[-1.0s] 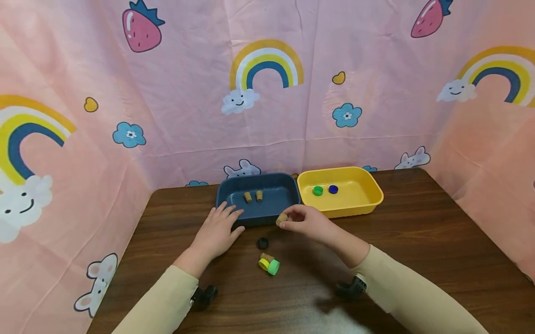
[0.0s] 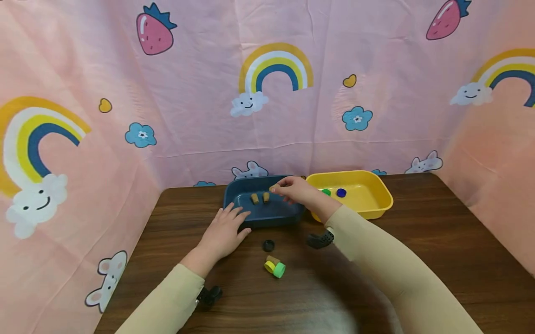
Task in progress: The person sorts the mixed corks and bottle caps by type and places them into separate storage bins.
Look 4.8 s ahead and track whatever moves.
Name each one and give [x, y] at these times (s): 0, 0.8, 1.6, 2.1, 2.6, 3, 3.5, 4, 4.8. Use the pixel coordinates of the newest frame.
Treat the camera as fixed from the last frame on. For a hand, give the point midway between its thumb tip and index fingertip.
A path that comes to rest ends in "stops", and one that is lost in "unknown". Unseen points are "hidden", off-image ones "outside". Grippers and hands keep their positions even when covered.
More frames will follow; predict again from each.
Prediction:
right hand: [264, 190] [266, 198] [266, 195] [266, 194] [265, 189] [275, 199] [290, 220] [288, 229] [273, 269]

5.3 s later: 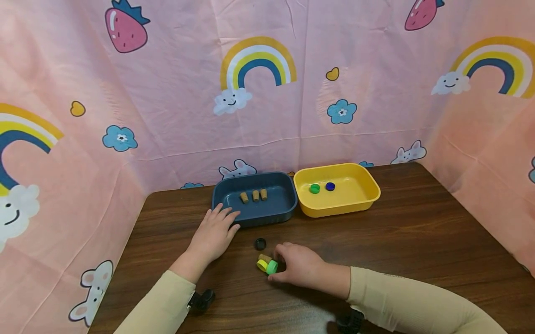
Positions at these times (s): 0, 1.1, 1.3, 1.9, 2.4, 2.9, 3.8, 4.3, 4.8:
light green bottle cap: [273, 267] [295, 251] [308, 238] [332, 203] [340, 173] [340, 173] [340, 184] stops
right hand: [263, 270] [287, 252] [299, 239] [324, 204] [332, 174] [334, 174] [332, 185] [332, 179] [323, 184]

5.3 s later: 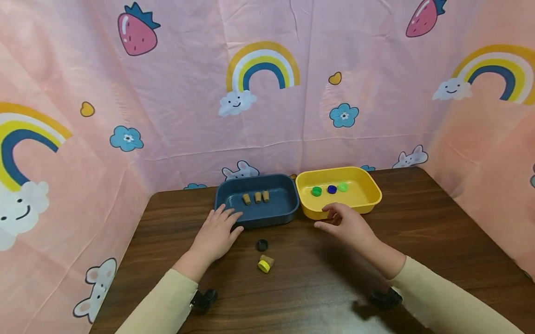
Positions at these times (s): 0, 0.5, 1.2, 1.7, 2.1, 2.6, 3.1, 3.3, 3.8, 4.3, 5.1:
yellow bottle cap: [264, 266] [264, 266] [264, 266] [263, 270] [265, 266] [268, 260] [285, 241] [290, 237] [306, 213] [313, 195] [319, 199]
right hand: [311, 217] [285, 241] [255, 272] [254, 272] [254, 271] [258, 263] [275, 243] [280, 238] [296, 214] [304, 196] [310, 200]

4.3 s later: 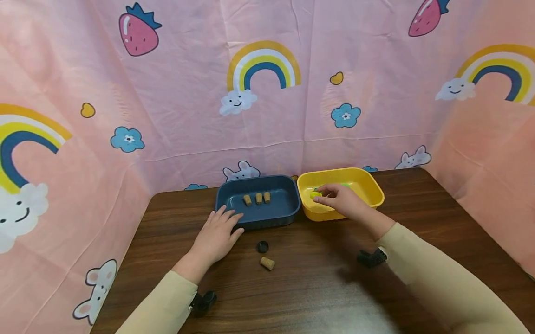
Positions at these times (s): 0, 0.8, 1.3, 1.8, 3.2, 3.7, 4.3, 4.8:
right hand: [306, 197] [312, 201] [313, 202] [314, 193] [261, 260] [259, 263] [259, 264] [257, 254]

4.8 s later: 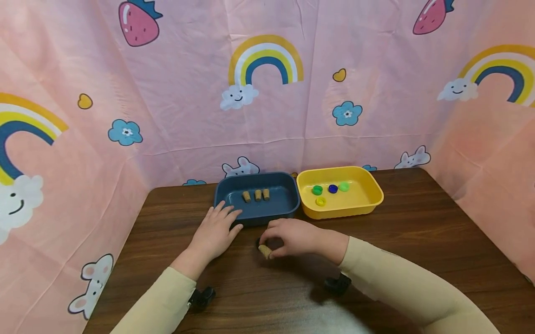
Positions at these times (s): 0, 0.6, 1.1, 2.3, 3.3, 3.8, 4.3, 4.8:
brown cork: [265, 251] [269, 214] [269, 188] hidden [276, 193] stops
right hand: [256, 251] [261, 213] [261, 189] [264, 192] [281, 211] [283, 229] [268, 242] [255, 244]

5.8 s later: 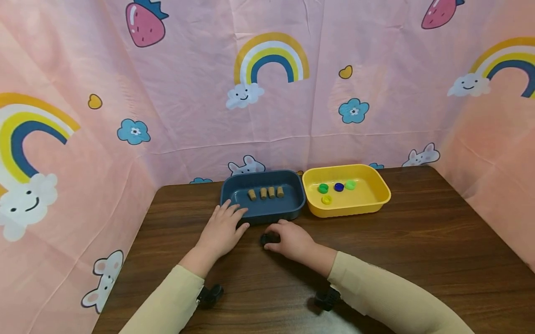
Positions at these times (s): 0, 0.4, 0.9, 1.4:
black bottle cap: [265, 240] [268, 231] [294, 200] [320, 184]
right hand: [257, 241] [260, 231] [287, 201] [313, 186]

